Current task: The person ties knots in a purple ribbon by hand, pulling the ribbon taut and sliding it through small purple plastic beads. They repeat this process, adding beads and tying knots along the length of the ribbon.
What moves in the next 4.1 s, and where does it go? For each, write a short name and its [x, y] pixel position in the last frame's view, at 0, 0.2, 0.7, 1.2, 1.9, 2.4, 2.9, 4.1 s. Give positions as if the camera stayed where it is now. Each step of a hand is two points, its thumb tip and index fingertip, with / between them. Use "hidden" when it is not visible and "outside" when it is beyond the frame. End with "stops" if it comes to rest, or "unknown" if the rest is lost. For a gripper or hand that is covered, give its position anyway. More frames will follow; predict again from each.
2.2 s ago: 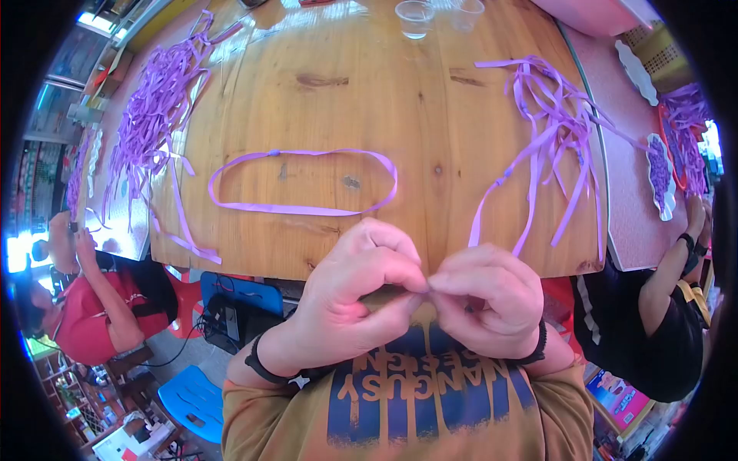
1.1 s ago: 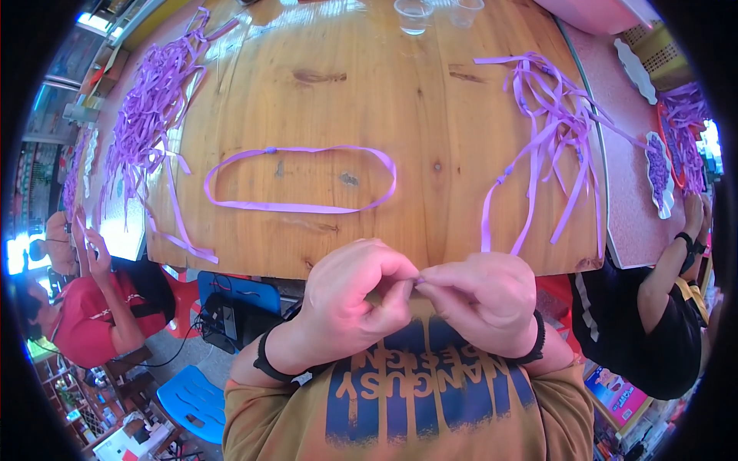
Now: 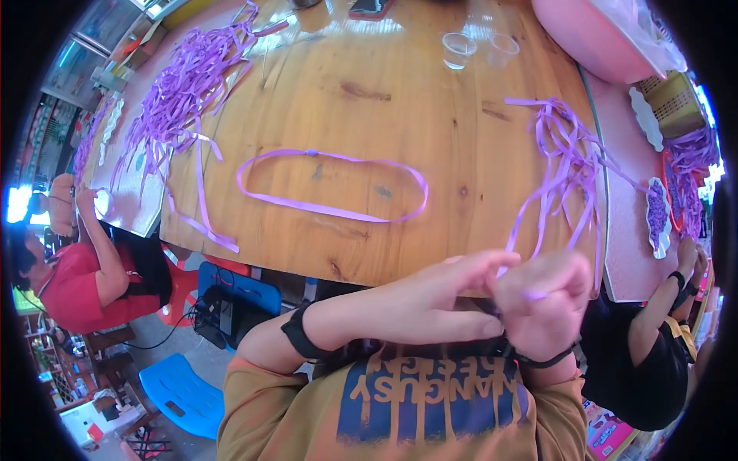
purple ribbon with beads: [525, 210] [553, 256] [466, 270] [484, 255] [466, 233] [481, 246] [526, 249] [529, 259]
left hand: [503, 323]/[519, 287] [465, 298]/[474, 290] [317, 278]/[317, 275] [406, 303]/[405, 295] [383, 228]/[372, 225] [407, 265]/[390, 276] [417, 286]/[403, 295] [434, 282]/[429, 284]
right hand: [534, 292]/[534, 296] [665, 265]/[645, 266] [677, 237]/[670, 238] [539, 236]/[553, 188] [477, 240]/[484, 223] [482, 251]/[487, 224] [434, 299]/[436, 272] [442, 287]/[445, 276]

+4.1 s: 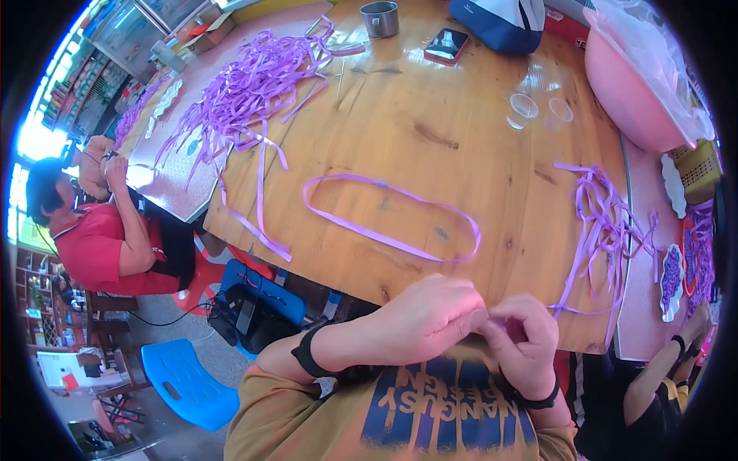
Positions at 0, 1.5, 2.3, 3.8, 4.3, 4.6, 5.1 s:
purple ribbon with beads: [559, 308] [567, 300] [563, 301] [567, 303] [507, 297] [457, 255] [522, 333]
left hand: [479, 318]/[473, 318] [489, 335]/[497, 325] [473, 327]/[482, 323] [412, 342]/[401, 343] [340, 204]/[337, 195] [513, 338]/[529, 311] [503, 340]/[513, 326]
right hand: [483, 323]/[488, 313] [506, 330]/[515, 321] [494, 337]/[499, 332] [484, 361]/[485, 345] [574, 319]/[573, 302] [553, 321]/[540, 303] [546, 327]/[532, 314]

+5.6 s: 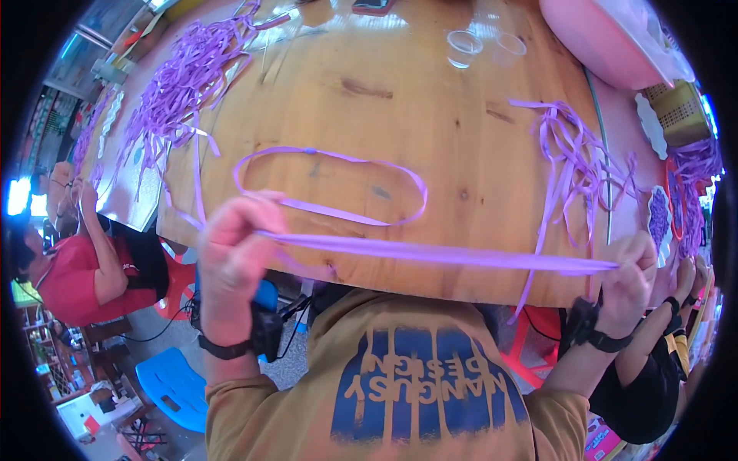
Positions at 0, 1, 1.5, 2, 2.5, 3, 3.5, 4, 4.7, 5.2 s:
purple ribbon with beads: [444, 255] [417, 250] [416, 279] [464, 292] [455, 289] [461, 279] stops
left hand: [270, 229]/[265, 230] [163, 224]/[161, 217] [228, 224]/[228, 213] [454, 296]/[453, 277] [449, 291]/[451, 281] [443, 304]/[448, 287] [445, 307]/[462, 287] [436, 311]/[446, 288] [448, 318]/[455, 304] [454, 307]/[464, 290]
right hand: [620, 265]/[627, 261] [660, 258]/[659, 245] [606, 265]/[601, 244] [496, 317]/[482, 296] [493, 296]/[475, 287] [473, 317]/[458, 299] [474, 306]/[465, 300] [498, 299]/[485, 284] [499, 304]/[492, 298] [494, 296]/[486, 295]

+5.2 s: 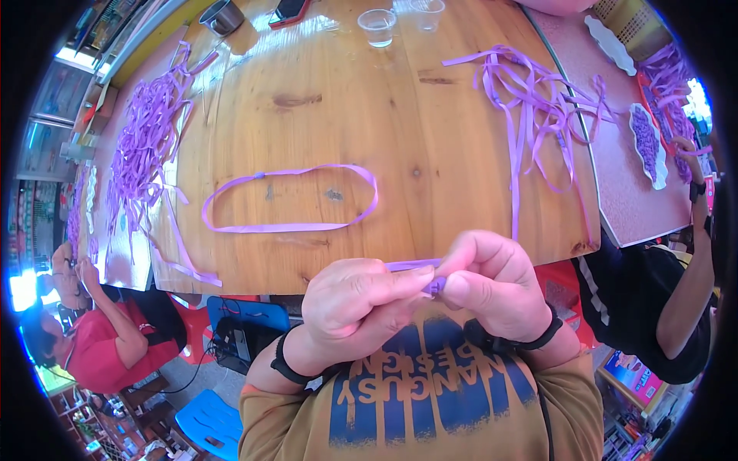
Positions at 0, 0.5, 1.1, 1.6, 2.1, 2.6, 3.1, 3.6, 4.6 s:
purple ribbon with beads: [413, 265] [411, 264] [414, 265] [407, 264] [418, 263] [437, 263] [428, 264] [425, 261] [305, 188]
left hand: [421, 296]/[423, 277] [413, 292]/[425, 280] [431, 301]/[424, 280] [427, 311]/[431, 297] [434, 307]/[436, 281] [432, 293]/[438, 274] [430, 294]/[444, 281] [426, 281]/[437, 263] [354, 234]/[364, 216]
right hand: [453, 278]/[447, 277] [450, 292]/[446, 280] [446, 290]/[441, 302] [444, 308]/[446, 310] [448, 292]/[448, 312] [456, 274]/[447, 302] [452, 274]/[447, 311] [450, 264]/[440, 311] [549, 240]/[539, 232]

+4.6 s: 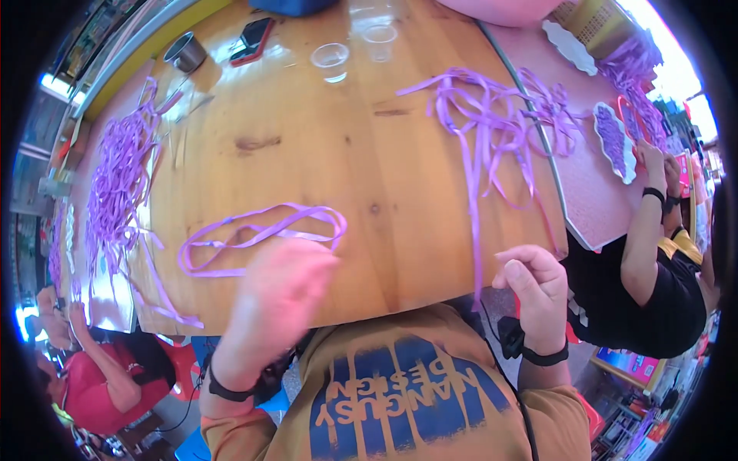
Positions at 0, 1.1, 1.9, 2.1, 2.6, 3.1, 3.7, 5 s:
purple ribbon with beads: [479, 109] [437, 202] [437, 203] [450, 202] [471, 189] [482, 183] [454, 209] [454, 211]
left hand: [319, 278]/[326, 261] [158, 307]/[169, 306] [215, 307]/[219, 311] [362, 322]/[362, 309] [338, 100]/[326, 76] [337, 76]/[327, 62] [388, 286]/[390, 279] [376, 293]/[370, 295]
right hand: [510, 263]/[499, 256] [456, 214]/[445, 203] [585, 153]/[584, 126] [426, 299]/[405, 242] [451, 251]/[443, 252] [484, 246]/[474, 246] [431, 287]/[423, 277] [394, 307]/[391, 297]

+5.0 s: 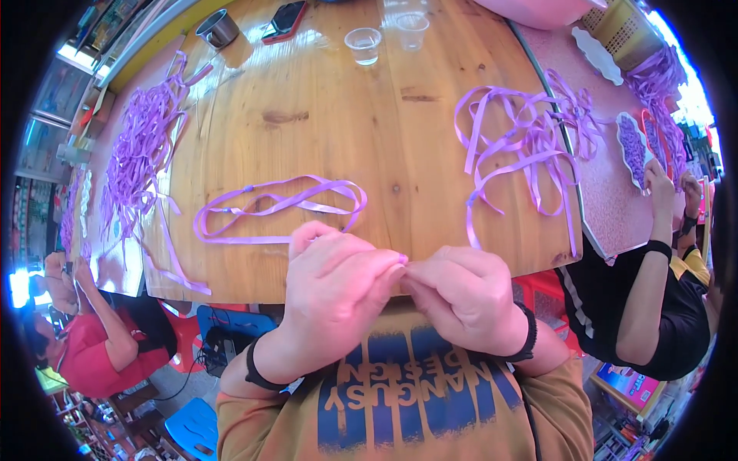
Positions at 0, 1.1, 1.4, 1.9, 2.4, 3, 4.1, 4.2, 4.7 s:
purple ribbon with beads: [477, 192] [477, 206] [474, 204] [472, 204] [472, 202] [467, 204] [474, 215] [479, 223] [435, 253]
left hand: [394, 263]/[387, 265] [410, 295]/[413, 287] [409, 300]/[410, 292] [413, 294]/[422, 283] [400, 298]/[401, 292] [384, 295]/[393, 294] [462, 306]/[477, 261] [463, 296]/[478, 261] [297, 280]/[299, 277]
right hand: [410, 282]/[408, 270] [434, 291]/[422, 283] [432, 293]/[427, 290] [438, 287]/[441, 286] [425, 299]/[427, 292] [413, 300]/[412, 295] [534, 269]/[520, 268] [573, 249]/[551, 250] [662, 196]/[653, 191]

